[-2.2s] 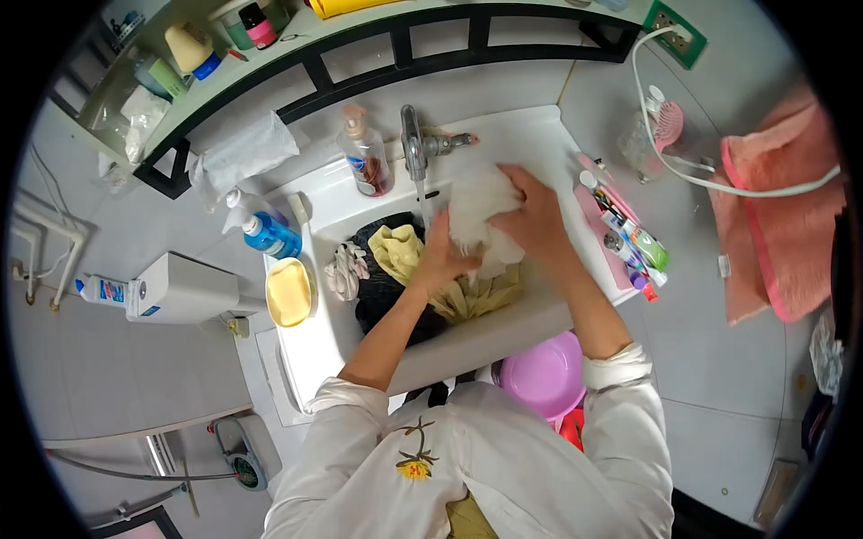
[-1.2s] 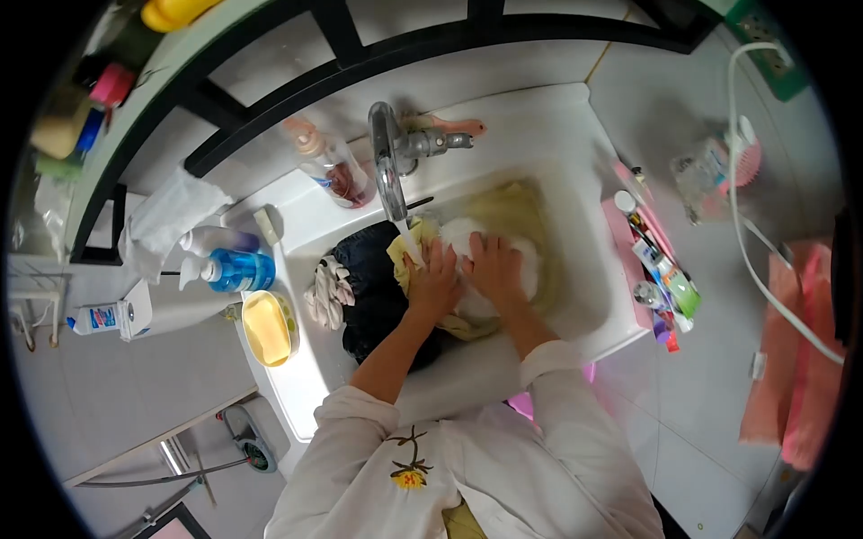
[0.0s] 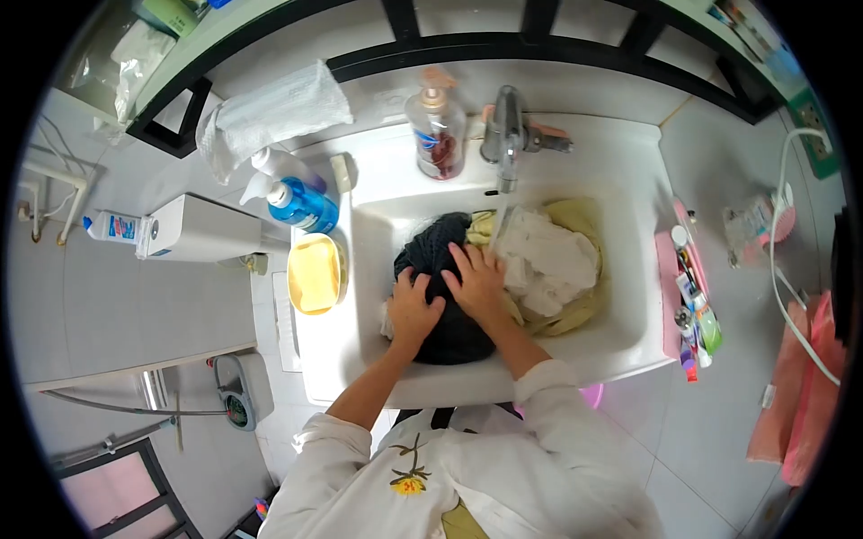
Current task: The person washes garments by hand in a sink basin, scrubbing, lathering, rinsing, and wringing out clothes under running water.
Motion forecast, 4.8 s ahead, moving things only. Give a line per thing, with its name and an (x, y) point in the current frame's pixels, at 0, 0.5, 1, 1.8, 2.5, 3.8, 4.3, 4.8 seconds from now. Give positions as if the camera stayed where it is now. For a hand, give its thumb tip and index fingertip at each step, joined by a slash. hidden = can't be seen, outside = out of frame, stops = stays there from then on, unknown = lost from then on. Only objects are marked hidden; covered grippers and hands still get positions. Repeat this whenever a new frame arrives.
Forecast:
white garment: (546, 261) (546, 261) (546, 261) (551, 249) (565, 284) (558, 283) (592, 271) (586, 271)
left hand: (437, 296)/(426, 276) (438, 255)/(425, 241) (456, 259)/(442, 244) (426, 259)/(417, 255) (517, 265)/(520, 250) (501, 296)/(500, 268) (513, 217)/(504, 202) (560, 222)/(548, 187)
right hand: (450, 271)/(455, 244) (452, 228)/(461, 225) (464, 287)/(473, 288) (534, 256)/(551, 229) (588, 292)/(600, 278) (535, 280)/(536, 270) (611, 250)/(610, 254) (571, 270)/(602, 216)

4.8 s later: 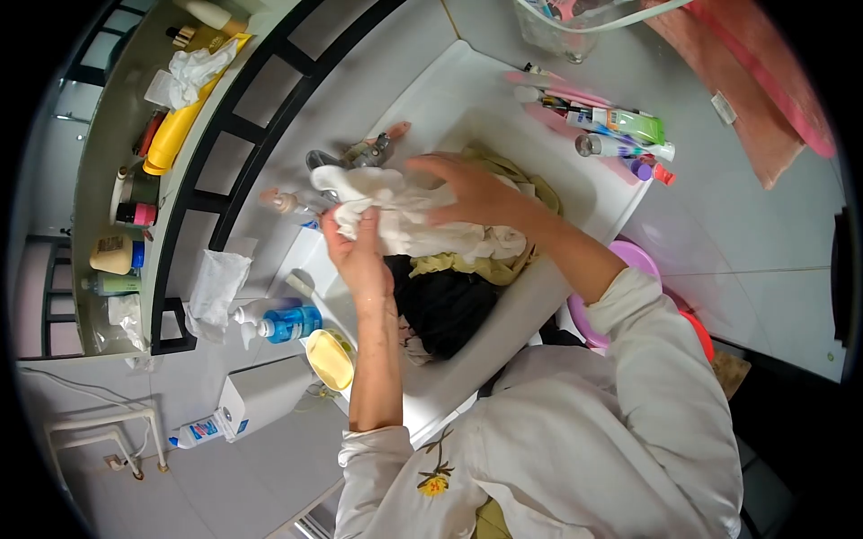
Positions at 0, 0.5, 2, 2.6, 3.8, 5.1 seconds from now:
white garment: (411, 216) (304, 237) (465, 203) (402, 213) (454, 210) (456, 207)
left hand: (369, 208)/(346, 198) (239, 246)/(208, 233) (483, 221)/(462, 204) (379, 204)/(387, 185) (453, 212)/(441, 199) (450, 211)/(440, 203)
right hand: (433, 218)/(414, 165) (415, 249)/(416, 215) (498, 209)/(498, 199) (394, 193)/(382, 149) (459, 219)/(467, 196) (466, 223)/(466, 194)

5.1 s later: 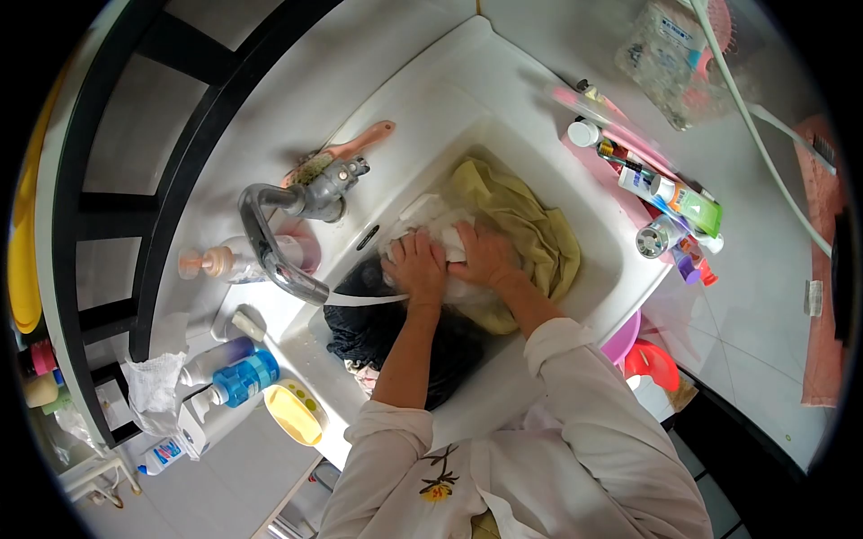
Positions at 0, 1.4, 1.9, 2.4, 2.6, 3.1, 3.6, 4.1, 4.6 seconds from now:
white garment: (445, 245) (446, 320) (327, 483) (441, 280) (440, 272) (446, 266) (457, 318) (443, 317) (450, 270)
left hand: (434, 244)/(422, 231) (410, 315)/(417, 307) (229, 446)/(253, 421) (444, 295)/(420, 267) (435, 276)/(413, 251) (432, 251)/(414, 231) (448, 328)/(418, 294) (422, 302)/(381, 276) (477, 316)/(440, 262)
right hand: (454, 264)/(458, 226) (472, 350)/(462, 304) (355, 509)/outside (455, 304)/(447, 259) (441, 275)/(439, 240) (432, 258)/(435, 225) (484, 340)/(482, 295) (473, 342)/(472, 286) (461, 278)/(464, 241)

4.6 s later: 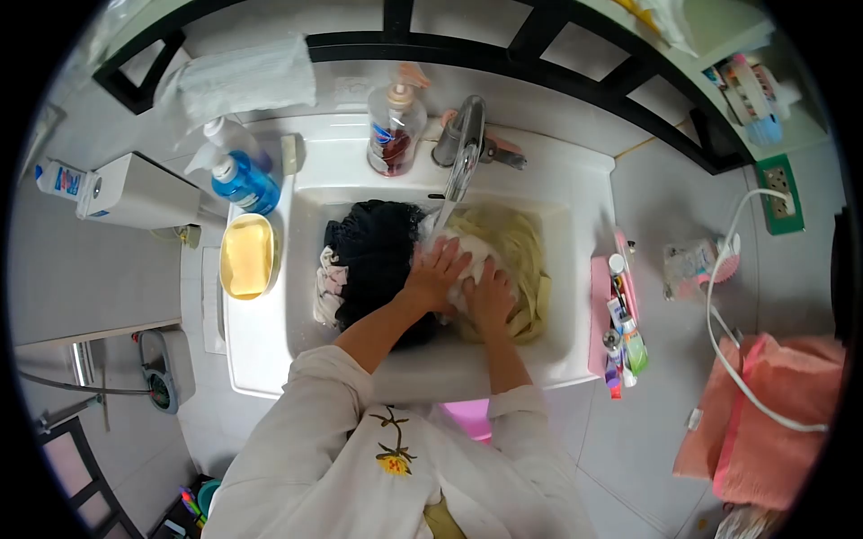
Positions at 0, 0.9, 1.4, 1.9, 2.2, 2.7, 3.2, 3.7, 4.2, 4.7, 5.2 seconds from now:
white garment: (467, 267) (467, 271) (515, 301) (455, 273) (462, 261) (470, 243) (457, 270) (439, 285) (504, 259) (465, 269) (462, 262)
left hand: (452, 312)/(467, 256) (442, 305)/(465, 259) (497, 271)/(486, 237) (444, 302)/(458, 259) (456, 274)/(468, 244) (467, 259)/(471, 229) (407, 281)/(409, 271) (383, 357)/(394, 349) (431, 273)/(432, 256) (421, 272)/(448, 241) (452, 256)/(461, 238)
right hand: (469, 277)/(492, 259) (467, 308)/(494, 272) (518, 346)/(586, 256) (458, 287)/(483, 264) (464, 264)/(479, 246) (478, 261)/(493, 232) (463, 303)/(494, 273) (457, 303)/(478, 276) (534, 294)/(577, 254) (476, 289)/(513, 265) (468, 255)/(478, 242)

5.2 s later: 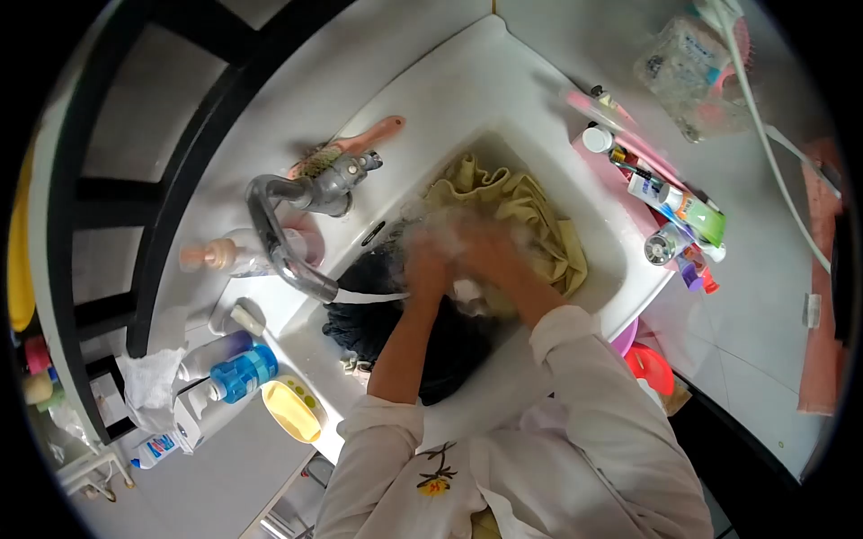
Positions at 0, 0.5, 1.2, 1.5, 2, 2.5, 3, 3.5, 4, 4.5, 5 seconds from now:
white garment: (456, 256) (453, 262) (462, 266) (483, 264) (474, 256) (456, 281) (445, 265) (452, 260) (446, 278) (445, 284) (451, 295)
left hand: (446, 255)/(437, 234) (430, 256)/(422, 240) (442, 242)/(434, 234) (537, 257)/(519, 246) (505, 251)/(483, 237) (427, 318)/(403, 300) (459, 302)/(445, 295) (448, 292)/(435, 285) (462, 318)/(438, 303) (461, 324)/(441, 307) (480, 352)/(468, 330)
right hand: (452, 249)/(453, 226) (469, 233)/(468, 225) (483, 223)/(481, 214) (496, 236)/(479, 224) (482, 213)/(475, 210) (463, 222)/(466, 212) (453, 295)/(446, 278) (434, 256)/(440, 249) (355, 147)/(371, 142) (460, 270)/(454, 240) (438, 292)/(433, 272)

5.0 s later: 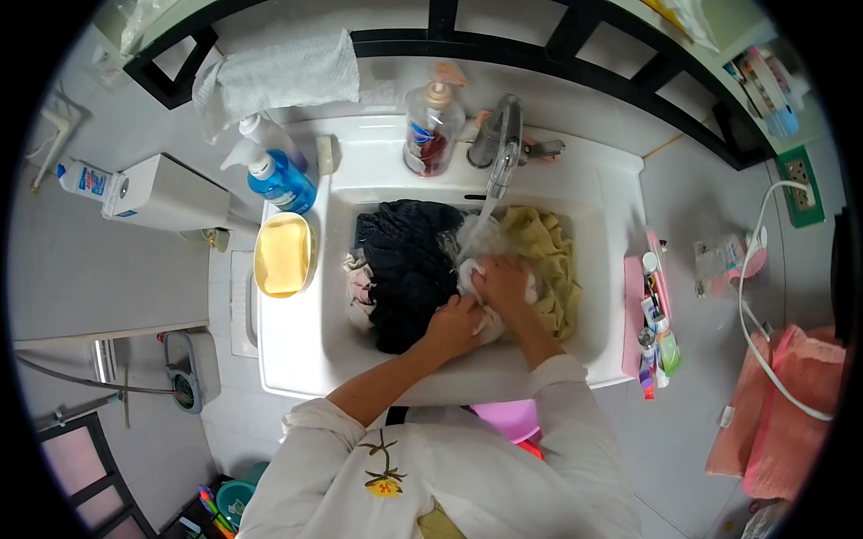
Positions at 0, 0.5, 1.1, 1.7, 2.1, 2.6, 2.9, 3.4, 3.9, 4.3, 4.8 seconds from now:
white garment: (488, 280) (483, 275) (457, 285) (463, 278) (475, 270) (476, 265) (465, 268) (477, 272) (483, 261) (470, 267) (450, 286)
left hand: (475, 335)/(483, 311) (471, 308)/(472, 289) (424, 289)/(426, 277) (443, 262)/(441, 247) (469, 251)/(469, 237) (472, 249)/(474, 234) (445, 274)/(451, 265) (424, 280)/(419, 258) (429, 245)/(420, 246) (424, 244)/(415, 245) (394, 275)/(397, 281)
right hand: (476, 273)/(485, 257) (486, 245)/(488, 244) (465, 206)/(449, 216) (475, 257)/(484, 232) (480, 272)/(480, 249) (478, 261)/(482, 248) (471, 273)/(481, 258) (433, 282)/(445, 260) (445, 243)/(451, 247) (465, 265)/(482, 241) (498, 282)/(515, 260)

